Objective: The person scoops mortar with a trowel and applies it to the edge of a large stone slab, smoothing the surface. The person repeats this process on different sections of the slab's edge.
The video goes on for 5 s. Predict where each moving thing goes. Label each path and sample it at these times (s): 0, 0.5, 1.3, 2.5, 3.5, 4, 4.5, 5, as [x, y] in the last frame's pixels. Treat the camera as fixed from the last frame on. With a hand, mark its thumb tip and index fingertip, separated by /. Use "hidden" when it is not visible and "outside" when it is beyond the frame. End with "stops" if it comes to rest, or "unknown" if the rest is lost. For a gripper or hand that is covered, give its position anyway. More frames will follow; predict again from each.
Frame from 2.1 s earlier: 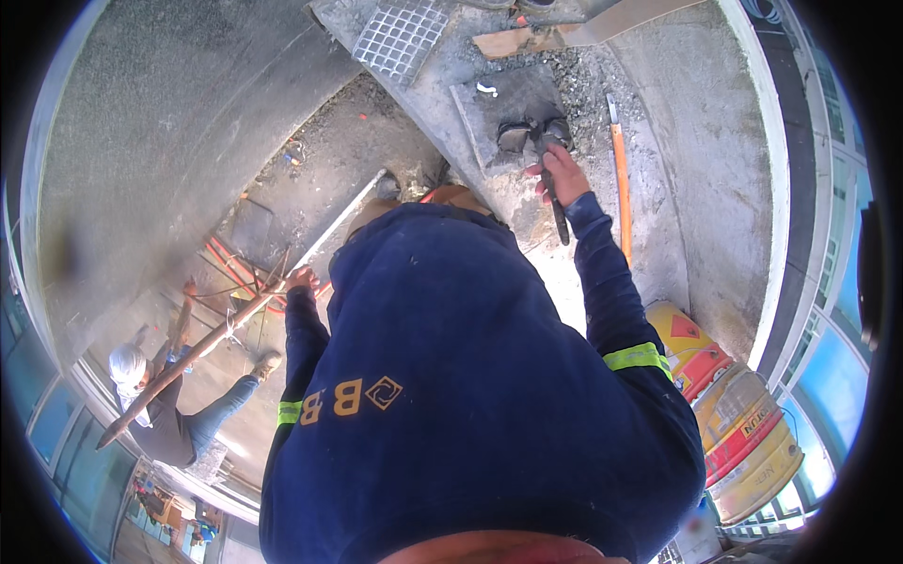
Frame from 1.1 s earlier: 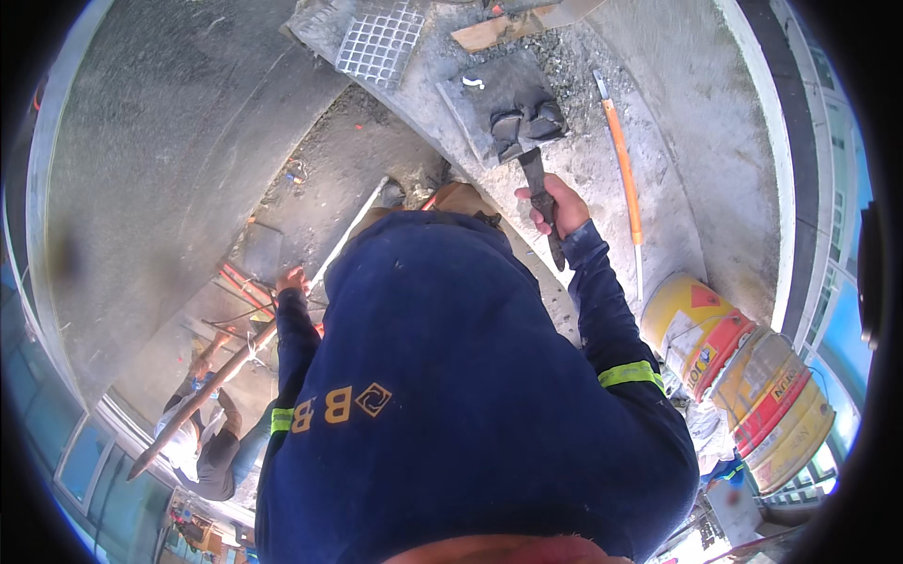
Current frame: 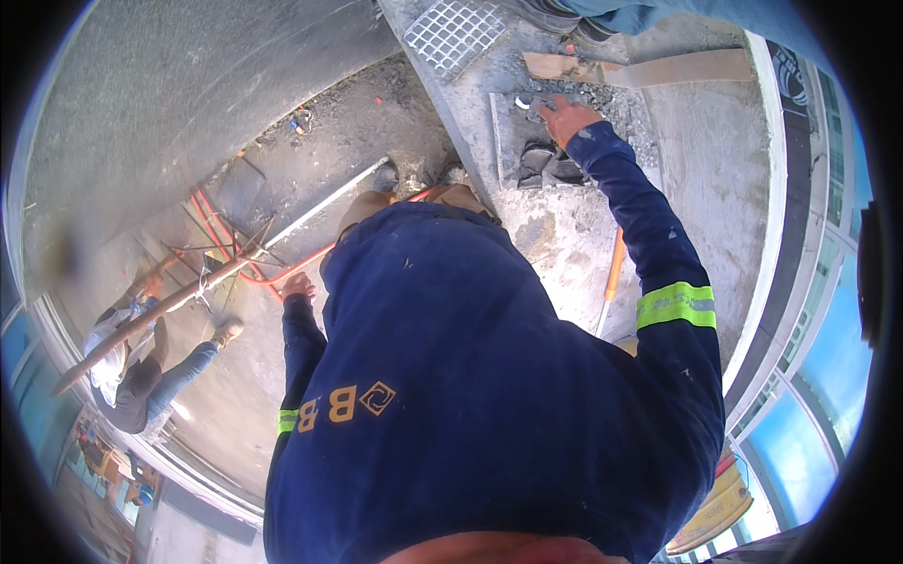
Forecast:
putty knife with dark handle: [545, 116] [555, 130] [538, 168] [569, 186] [547, 167] [536, 163] [541, 185] [556, 209]
left hand: [304, 276]/[305, 272] [308, 264]/[308, 261] [272, 223]/[276, 216] [273, 215]/[275, 207] [284, 229]/[285, 223] [268, 200]/[275, 196] [270, 214]/[277, 210] [260, 200]/[268, 199]
right hand: [551, 125]/[541, 107] [557, 133]/[552, 128] [523, 173]/[532, 163] [574, 172]/[568, 173] [537, 173]/[543, 158] [519, 177]/[530, 163] [541, 176]/[540, 171] [561, 199]/[551, 198]

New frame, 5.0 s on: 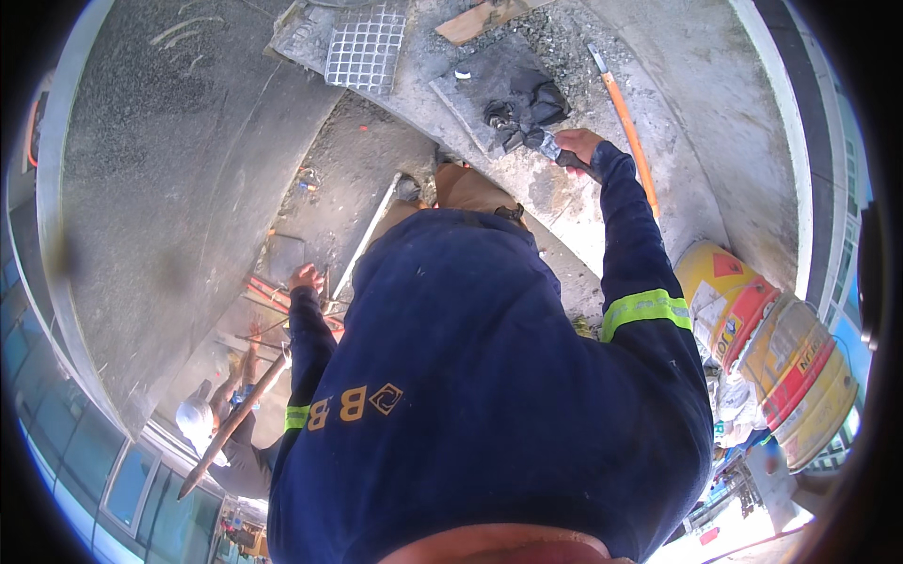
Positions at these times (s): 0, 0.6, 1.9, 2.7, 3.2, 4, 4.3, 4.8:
putty knife with dark handle: [557, 152] [533, 125] [506, 123] [519, 129] [501, 132] [525, 144] stops
left hand: [301, 267]/[309, 262] [322, 276]/[320, 268] [314, 267]/[317, 260] [320, 260]/[326, 254] [324, 263]/[325, 255] [325, 259]/[327, 251] [379, 164]/[377, 161] [422, 88]/[416, 84]
right hand: [555, 140]/[547, 144] [527, 132]/[522, 125] [501, 143]/[505, 123] [513, 151]/[518, 133] [498, 150]/[500, 134] [518, 160]/[522, 137] [514, 163]/[524, 141] [513, 160]/[531, 138]

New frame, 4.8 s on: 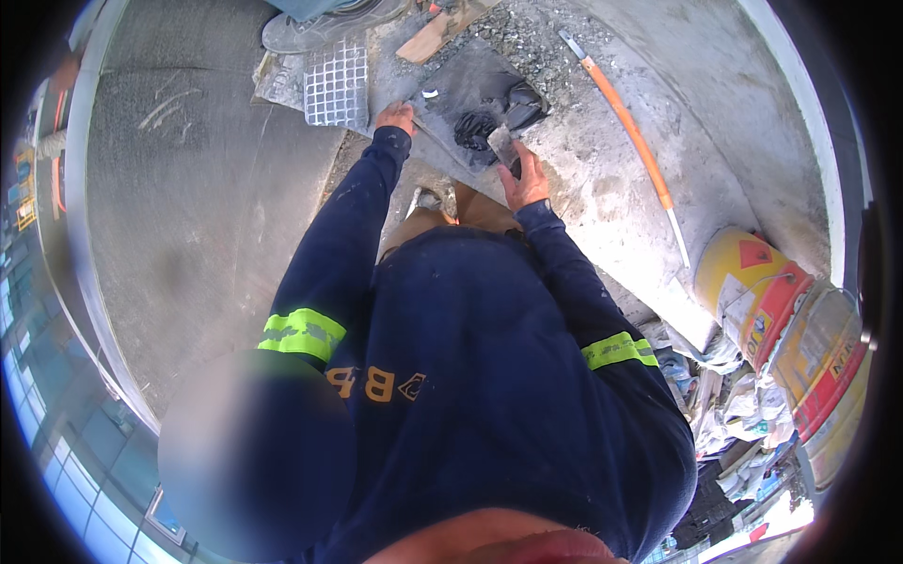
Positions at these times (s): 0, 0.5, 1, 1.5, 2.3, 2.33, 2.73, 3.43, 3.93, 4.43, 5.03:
putty knife with dark handle: [508, 152] [521, 158] [542, 160] [532, 160] [582, 169] [579, 166] [558, 147] [523, 144] [518, 153] [502, 132] [504, 132]
square gray mortar board: [476, 103] [478, 101] [487, 107] [494, 108] [492, 111] [492, 111] [487, 109] stops
left hand: [407, 108]/[402, 104] [405, 99]/[415, 99] [427, 107]/[451, 103] [414, 100]/[447, 96] [406, 108]/[438, 104] [405, 109]/[437, 105] [401, 116]/[435, 105] [406, 120]/[440, 103] [408, 128]/[444, 111] stops
right hand: [501, 168]/[516, 142] [506, 172]/[527, 147] [531, 178]/[544, 148] [529, 174]/[535, 148] [584, 157]/[575, 163] [580, 152]/[573, 160] [551, 138]/[555, 146] [522, 157]/[517, 129] [513, 179]/[513, 147] [502, 165]/[504, 141] [497, 153]/[499, 134]

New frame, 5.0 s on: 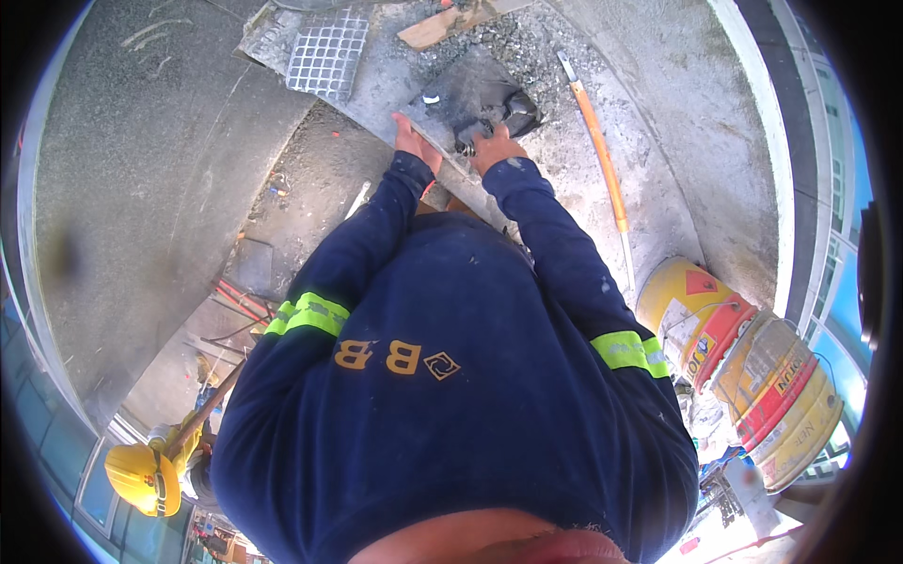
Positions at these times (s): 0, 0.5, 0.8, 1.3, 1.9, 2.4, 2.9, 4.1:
putty knife with dark handle: [481, 135] [532, 154] [518, 139] [494, 118] [500, 156] [486, 133] [485, 159] [491, 164]
right hand: [470, 155]/[476, 136] [528, 139]/[519, 141] [514, 127]/[508, 131] [511, 121]/[508, 121] [507, 147]/[502, 156] [490, 132]/[487, 138] [486, 180]/[481, 152] [485, 187]/[484, 160]

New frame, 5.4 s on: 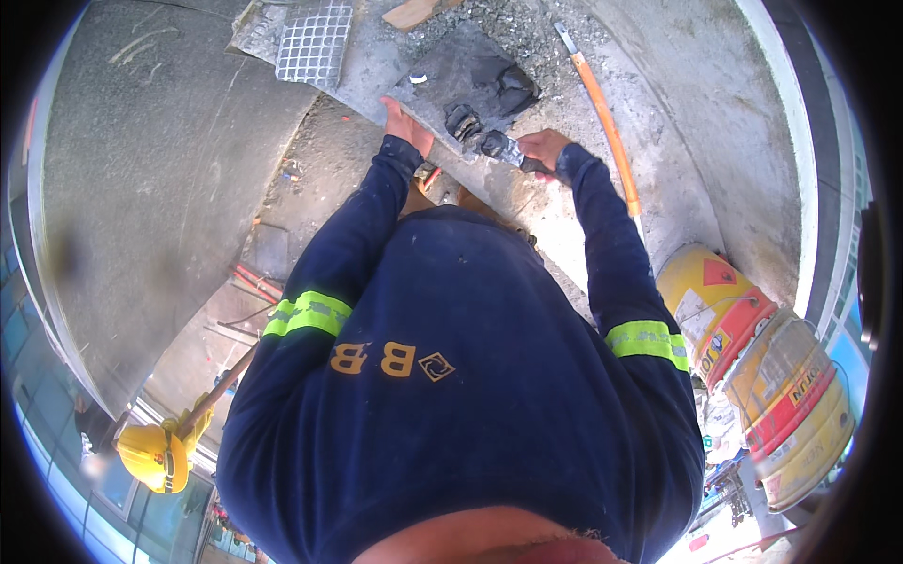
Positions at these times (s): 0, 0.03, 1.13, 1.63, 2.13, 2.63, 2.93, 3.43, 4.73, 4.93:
putty knife with dark handle: [518, 158] [514, 159] [477, 136] [497, 150] [505, 155] [545, 157] [541, 144] [504, 144] [483, 139] [480, 136]
left hand: [380, 95]/[417, 89] [380, 95]/[417, 88] [383, 93]/[423, 82] [388, 68]/[415, 81] [385, 57]/[399, 72] [378, 69]/[410, 76] [368, 85]/[406, 84] [371, 90]/[408, 95] [382, 97]/[425, 93] [382, 98]/[426, 93]
right hand: [517, 146]/[508, 147] [514, 148]/[505, 148] [478, 158]/[474, 130] [492, 172]/[497, 140] [493, 177]/[502, 145] [554, 160]/[545, 147] [547, 134]/[537, 135] [503, 135]/[502, 137] [489, 165]/[481, 138] [488, 162]/[478, 135]

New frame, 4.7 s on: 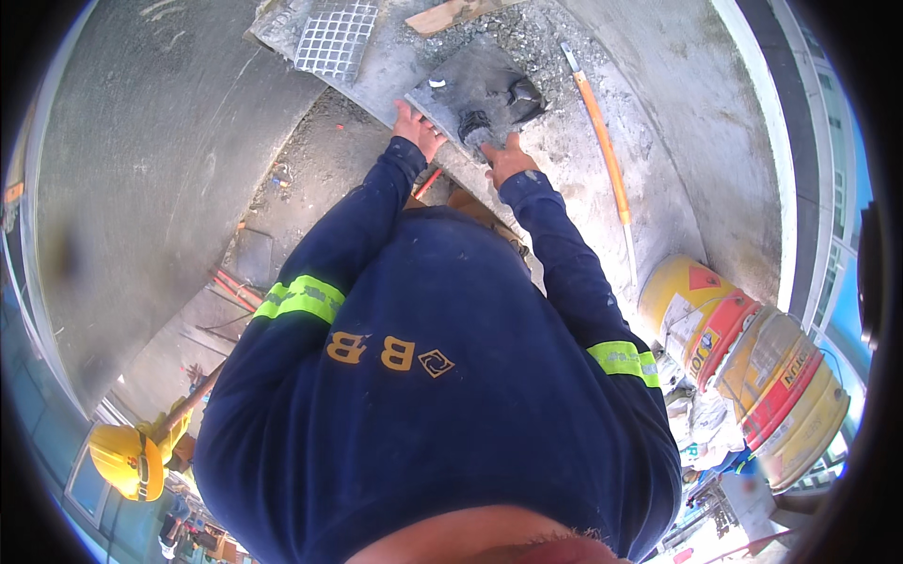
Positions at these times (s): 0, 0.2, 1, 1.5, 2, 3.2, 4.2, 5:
putty knife with dark handle: [488, 147] [486, 143] [504, 170] [467, 173] [493, 144] [482, 125] [526, 150] [499, 135]
left hand: [394, 98]/[433, 100] [394, 99]/[435, 100] [400, 99]/[432, 101] [400, 96]/[435, 104] [406, 95]/[438, 108] [321, 222]/[328, 230] [324, 249]/[331, 251] [320, 243]/[330, 248]
right hand: [492, 172]/[486, 146] [492, 168]/[483, 142] [503, 161]/[501, 152] [480, 158]/[465, 161] [484, 166]/[492, 142] [490, 138]/[483, 130] [535, 137]/[515, 134] [504, 157]/[494, 136]

